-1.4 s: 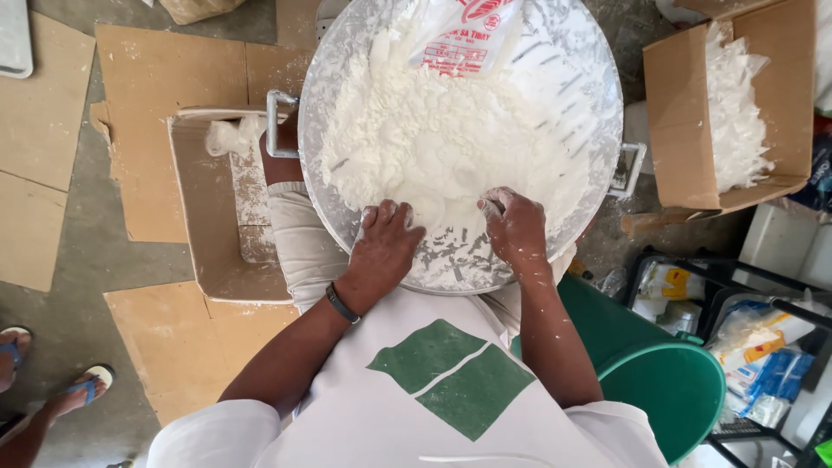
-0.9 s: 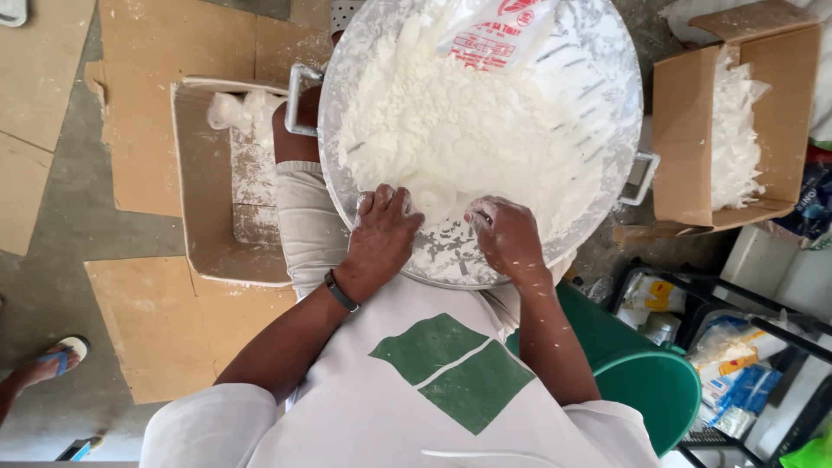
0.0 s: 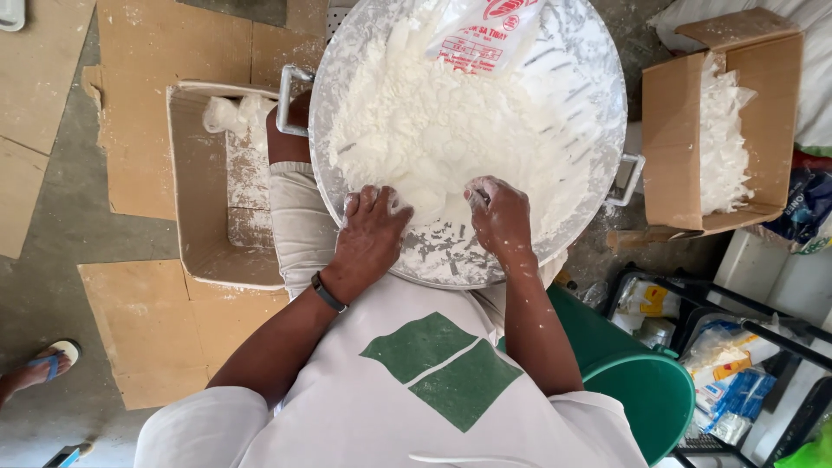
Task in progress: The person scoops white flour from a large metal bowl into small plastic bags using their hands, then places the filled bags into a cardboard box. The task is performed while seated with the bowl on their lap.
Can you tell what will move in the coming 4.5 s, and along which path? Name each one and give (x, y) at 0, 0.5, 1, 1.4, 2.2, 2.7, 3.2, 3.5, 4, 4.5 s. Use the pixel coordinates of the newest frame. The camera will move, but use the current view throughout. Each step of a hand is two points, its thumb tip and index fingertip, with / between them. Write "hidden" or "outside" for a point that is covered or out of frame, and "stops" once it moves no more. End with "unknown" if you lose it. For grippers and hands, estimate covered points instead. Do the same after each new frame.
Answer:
small metal spoon: (473, 194) (464, 197) (449, 170) (472, 206) (476, 207) (458, 186) (460, 175) (465, 191) (444, 179) (479, 195)
right hand: (466, 192)/(468, 193) (453, 200)/(453, 198) (446, 171)/(445, 170) (465, 203)/(463, 202) (468, 206)/(468, 205) (452, 191)/(451, 188) (462, 178)/(461, 177) (453, 196)/(455, 192) (441, 178)/(438, 177) (473, 195)/(471, 192)

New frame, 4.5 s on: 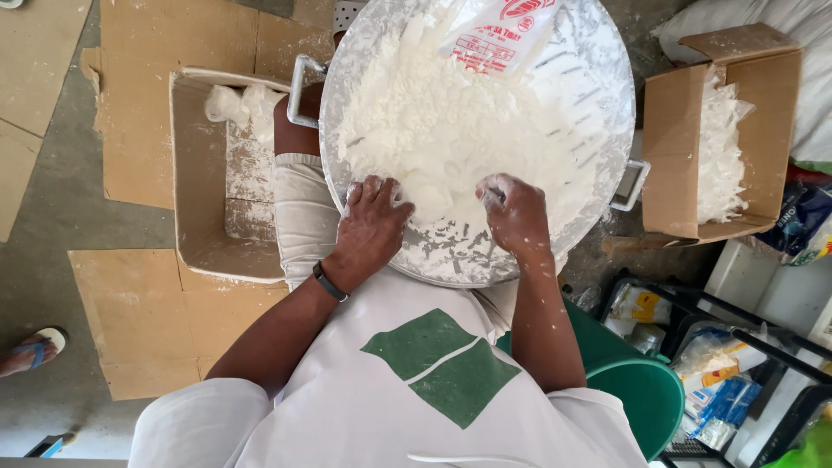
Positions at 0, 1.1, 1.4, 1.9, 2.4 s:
small metal spoon: (486, 192) (467, 183) (490, 201) (482, 197) (496, 197)
right hand: (481, 192)/(479, 189) (464, 187)/(464, 184) (485, 200)/(483, 200) (474, 201)/(473, 197) (494, 195)/(494, 195)

